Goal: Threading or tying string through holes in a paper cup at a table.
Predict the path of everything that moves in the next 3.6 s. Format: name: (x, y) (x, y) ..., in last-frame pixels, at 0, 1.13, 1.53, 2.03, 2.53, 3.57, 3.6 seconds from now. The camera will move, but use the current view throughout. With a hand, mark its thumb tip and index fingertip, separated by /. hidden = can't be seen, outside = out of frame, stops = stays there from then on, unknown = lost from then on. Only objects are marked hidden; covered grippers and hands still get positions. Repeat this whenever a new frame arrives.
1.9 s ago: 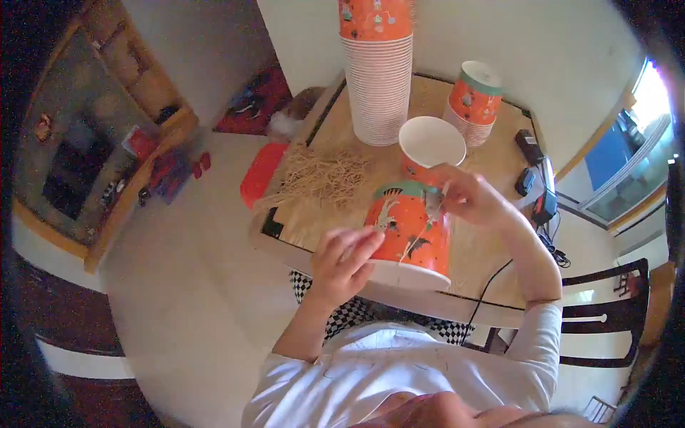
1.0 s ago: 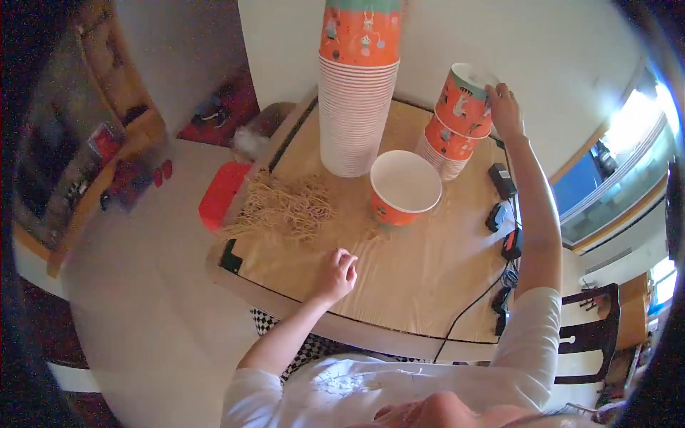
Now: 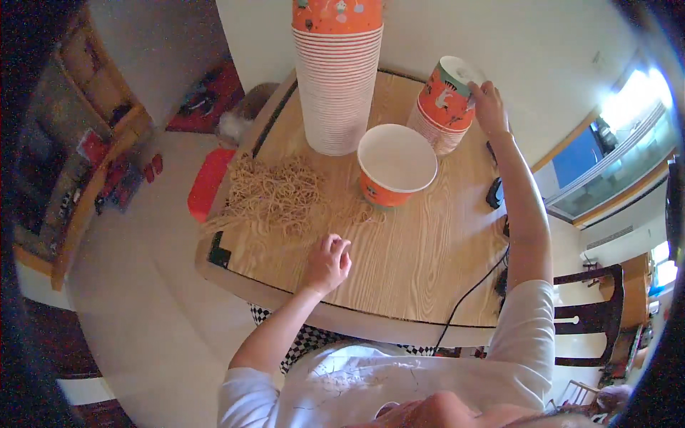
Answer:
orange paper cup with green base: (396, 165) (396, 165) (399, 164) (356, 251) (355, 293) (366, 297) (366, 297)
piece of tan twine: (371, 215) (371, 215) (371, 215) (371, 213) (370, 211) (377, 228) (374, 228)
left hand: (345, 255)/(346, 243) (349, 251)/(349, 240) (346, 250)/(348, 239) (283, 253)/(297, 252) (318, 264)/(317, 259) (343, 228)/(345, 223) (330, 222)/(335, 220)
right hand: (477, 97)/(471, 84) (446, 132)/(448, 110) (408, 186)/(407, 175) (348, 311)/(337, 294) (374, 196)/(375, 191) (400, 218)/(399, 207) (400, 217)/(398, 204)

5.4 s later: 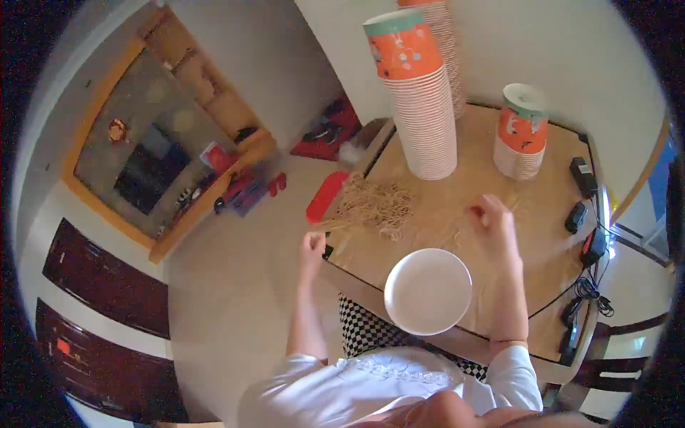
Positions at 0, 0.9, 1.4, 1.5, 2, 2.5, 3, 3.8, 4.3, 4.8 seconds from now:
piece of tan twine: (462, 227) (424, 228) (425, 234) (422, 233) (420, 237) stops
left hand: (323, 237)/(322, 237) (412, 240)/(412, 234) (413, 241)/(411, 236) (412, 242)/(410, 237) (418, 245)/(415, 239) (416, 243)/(415, 239) (413, 241)/(412, 239) (418, 246)/(416, 243) stops
right hand: (471, 211)/(471, 209) (439, 230)/(441, 226) (437, 237)/(438, 228) (433, 239)/(434, 227) (430, 243)/(431, 237) (429, 243)/(430, 233) (434, 238)/(438, 233) (430, 242)/(432, 239) (430, 244)/(434, 240) (433, 242)/(438, 240)

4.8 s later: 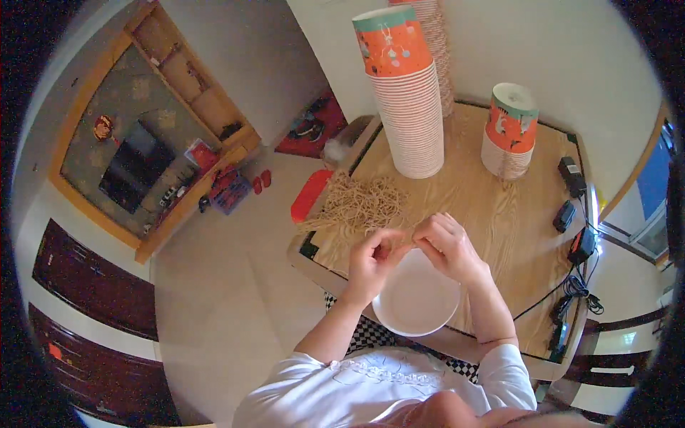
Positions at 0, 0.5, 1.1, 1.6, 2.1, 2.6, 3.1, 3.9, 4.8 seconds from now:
orange paper cup with green base: (416, 292) (416, 292) (403, 287) (403, 288) (399, 289) (398, 287) (397, 287) (398, 286) (420, 299)
left hand: (405, 245)/(402, 242) (404, 244)/(401, 242) (400, 253)/(398, 251) (403, 249)/(400, 248) (410, 261)/(406, 260) (409, 260)/(407, 258) (411, 260)/(407, 256) (406, 250)/(404, 240) (417, 250)/(417, 253)
right hand: (419, 242)/(425, 240) (422, 242)/(427, 241) (424, 263)/(419, 236) (419, 249)/(419, 242) (433, 244)/(435, 242) (430, 248)/(432, 248) (428, 248)/(427, 246) (424, 246)/(423, 243) (427, 242)/(421, 231)

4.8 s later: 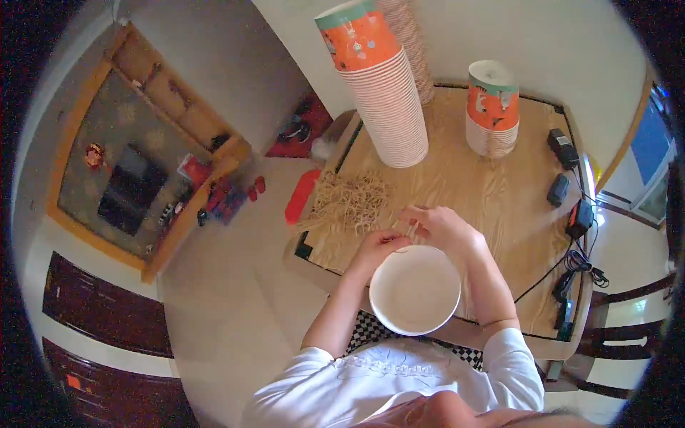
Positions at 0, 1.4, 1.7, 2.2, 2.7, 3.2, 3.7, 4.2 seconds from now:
left hand: (408, 240)/(409, 243) (412, 243)/(413, 246) (414, 242)/(414, 247) (412, 245)/(412, 248) (413, 245)/(412, 249) (401, 246)/(401, 248) (401, 253)/(407, 249) (401, 243)/(400, 244)
right hand: (417, 231)/(410, 221) (415, 236)/(410, 229) (418, 238)/(416, 233) (415, 237)/(419, 233) (419, 231)/(411, 222) (419, 234)/(415, 231) stops

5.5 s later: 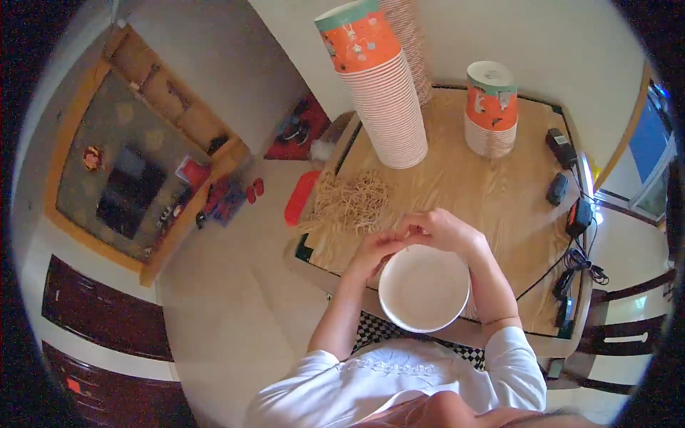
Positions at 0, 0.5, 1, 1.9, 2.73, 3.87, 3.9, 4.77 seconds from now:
orange paper cup with green base: (424, 287) (424, 288) (425, 289) (423, 289) (428, 300) stops
piece of tan twine: (405, 240) (404, 239) (399, 239) (395, 236) (396, 254) stops
left hand: (402, 243)/(405, 238) (402, 245)/(403, 243) (396, 246)/(397, 242) (387, 243)/(388, 240) (389, 255)/(391, 254) (399, 258)/(394, 244) stops
right hand: (410, 241)/(410, 233) (408, 244)/(408, 236) (404, 244)/(402, 237) (404, 249)/(402, 243) (401, 262)/(404, 255) (405, 256)/(402, 250) stops

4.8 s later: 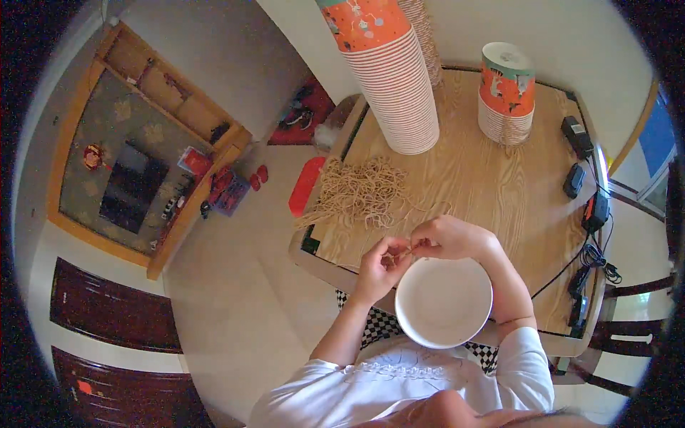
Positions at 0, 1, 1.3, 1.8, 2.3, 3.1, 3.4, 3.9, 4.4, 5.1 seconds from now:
left hand: (410, 257)/(407, 246) (402, 253)/(401, 245) (405, 254)/(403, 244) (406, 252)/(404, 246) (409, 254)/(405, 245) (408, 252)/(406, 245) (405, 253)/(404, 249) (406, 253)/(404, 246) (398, 247)/(399, 246) (402, 246)/(402, 241)

